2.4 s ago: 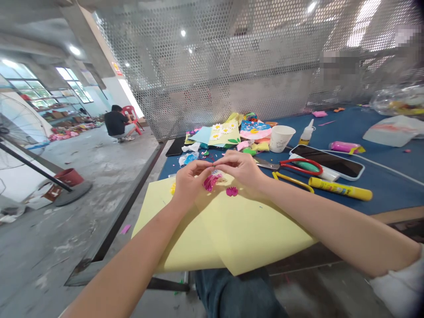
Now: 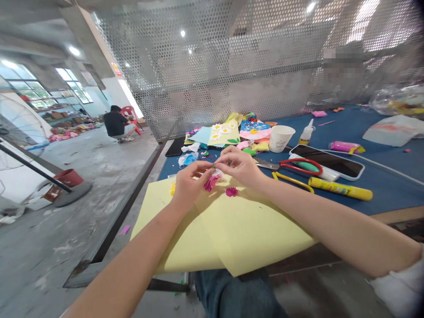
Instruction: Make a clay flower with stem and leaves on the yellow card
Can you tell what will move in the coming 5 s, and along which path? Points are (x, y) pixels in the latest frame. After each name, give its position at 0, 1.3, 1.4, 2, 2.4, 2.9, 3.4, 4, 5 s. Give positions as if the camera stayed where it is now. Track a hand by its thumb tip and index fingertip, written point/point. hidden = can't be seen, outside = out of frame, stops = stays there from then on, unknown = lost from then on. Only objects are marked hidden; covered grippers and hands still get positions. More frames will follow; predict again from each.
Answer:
left hand: (215, 169)/(214, 168) (213, 168)/(213, 167) (212, 168)/(212, 167) (212, 168)/(212, 167) (216, 169)/(215, 163) (213, 168)/(212, 160) (214, 169)/(215, 167) (216, 170)/(218, 167) (217, 171)/(214, 156)
right hand: (217, 165)/(214, 167) (217, 166)/(214, 167) (217, 166)/(213, 164) (215, 167)/(212, 165) (216, 166)/(214, 169) (215, 164)/(218, 170) (215, 164)/(230, 173) (214, 163)/(228, 171) (213, 166)/(223, 175)

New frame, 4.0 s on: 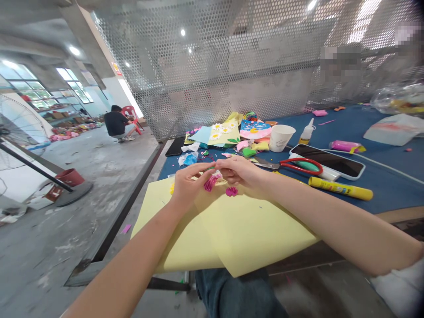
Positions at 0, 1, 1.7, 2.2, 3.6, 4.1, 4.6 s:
left hand: (216, 170)/(217, 167) (216, 171)/(213, 156) (211, 168)/(214, 167) (214, 170)/(214, 165) (215, 170)/(217, 168) (211, 167)/(211, 169) (211, 168)/(212, 170)
right hand: (214, 163)/(228, 171) (213, 165)/(223, 175) (214, 167)/(218, 175) (213, 167)/(222, 176) (213, 167)/(222, 179) (218, 160)/(212, 163) (218, 160)/(212, 164)

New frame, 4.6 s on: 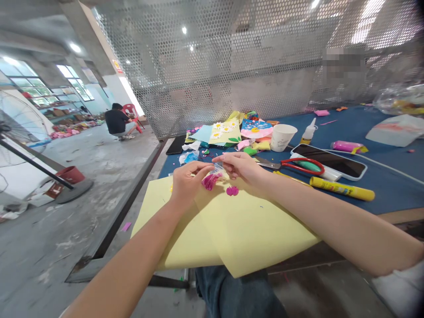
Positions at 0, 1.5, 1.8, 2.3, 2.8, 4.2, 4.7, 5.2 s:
magenta clay flower: (233, 191) (233, 191) (233, 191) (233, 190) (212, 159) (209, 162) stops
thin green clay stem: hidden hidden (215, 167) (226, 164) hidden hidden hidden hidden
left hand: (212, 166)/(213, 169) (213, 169)/(214, 171) (217, 170)/(216, 165) (229, 195)/(235, 188) (214, 165)/(212, 161) (212, 164)/(214, 166) stops
right hand: (219, 159)/(213, 163) (216, 168)/(211, 168) (219, 166)/(218, 167) (226, 162)/(231, 164) (228, 148)/(231, 148) (216, 169)/(213, 164) (218, 167)/(213, 166) (218, 167)/(215, 166)

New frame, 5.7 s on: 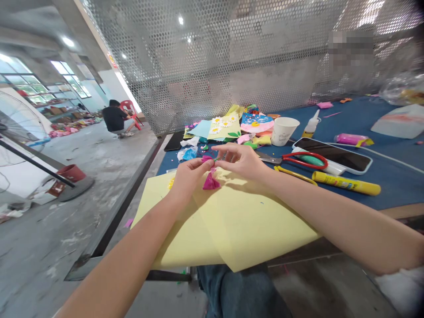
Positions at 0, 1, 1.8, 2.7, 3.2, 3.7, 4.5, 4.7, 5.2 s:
magenta clay flower: (207, 159) (217, 163) (219, 167) (220, 166) (219, 163) (218, 162) (213, 160) stops
right hand: (215, 164)/(209, 154) (216, 159)/(218, 162) (215, 162)/(216, 165) (216, 161)/(217, 165) (217, 159)/(217, 163) (216, 160)/(216, 162) (216, 162)/(215, 163) stops

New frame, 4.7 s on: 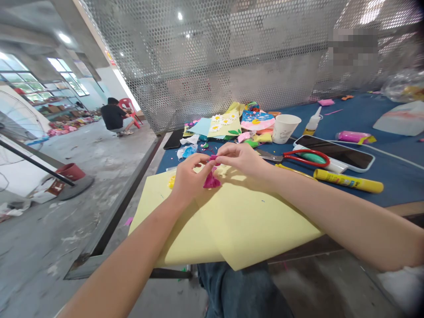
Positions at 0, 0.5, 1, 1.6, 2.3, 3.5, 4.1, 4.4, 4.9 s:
magenta clay flower: (213, 158) (214, 157) (213, 155) (212, 153) (215, 153) (213, 154) (214, 157) (221, 158) (234, 192)
thin green clay stem: hidden hidden hidden hidden hidden hidden hidden (220, 168) (243, 198)
left hand: (215, 161)/(214, 163) (214, 158)/(214, 160) (211, 154)/(212, 156) (215, 159)/(213, 161) (215, 160)/(213, 162) (213, 158)/(214, 160) (216, 161)/(218, 167) (213, 159)/(216, 163) (197, 153)/(201, 152)

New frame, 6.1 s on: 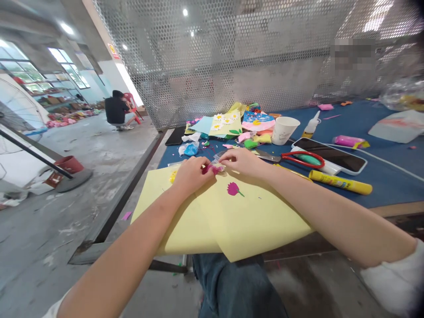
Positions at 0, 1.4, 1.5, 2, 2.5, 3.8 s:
bag of magenta clay: (214, 168) (205, 164) (205, 164) (205, 164) (205, 164) hidden
bag of green clay: (250, 144) (224, 151) (220, 154) stops
left hand: (215, 167)/(209, 171) (207, 156)/(211, 155) (209, 156)/(211, 156) (212, 156)/(210, 157) (209, 154)/(203, 151) (211, 156)/(208, 156)
right hand: (225, 161)/(219, 164) (229, 140)/(229, 147) (224, 144)/(226, 151) (223, 145)/(223, 149) (223, 145)/(222, 148) (220, 147)/(219, 150)

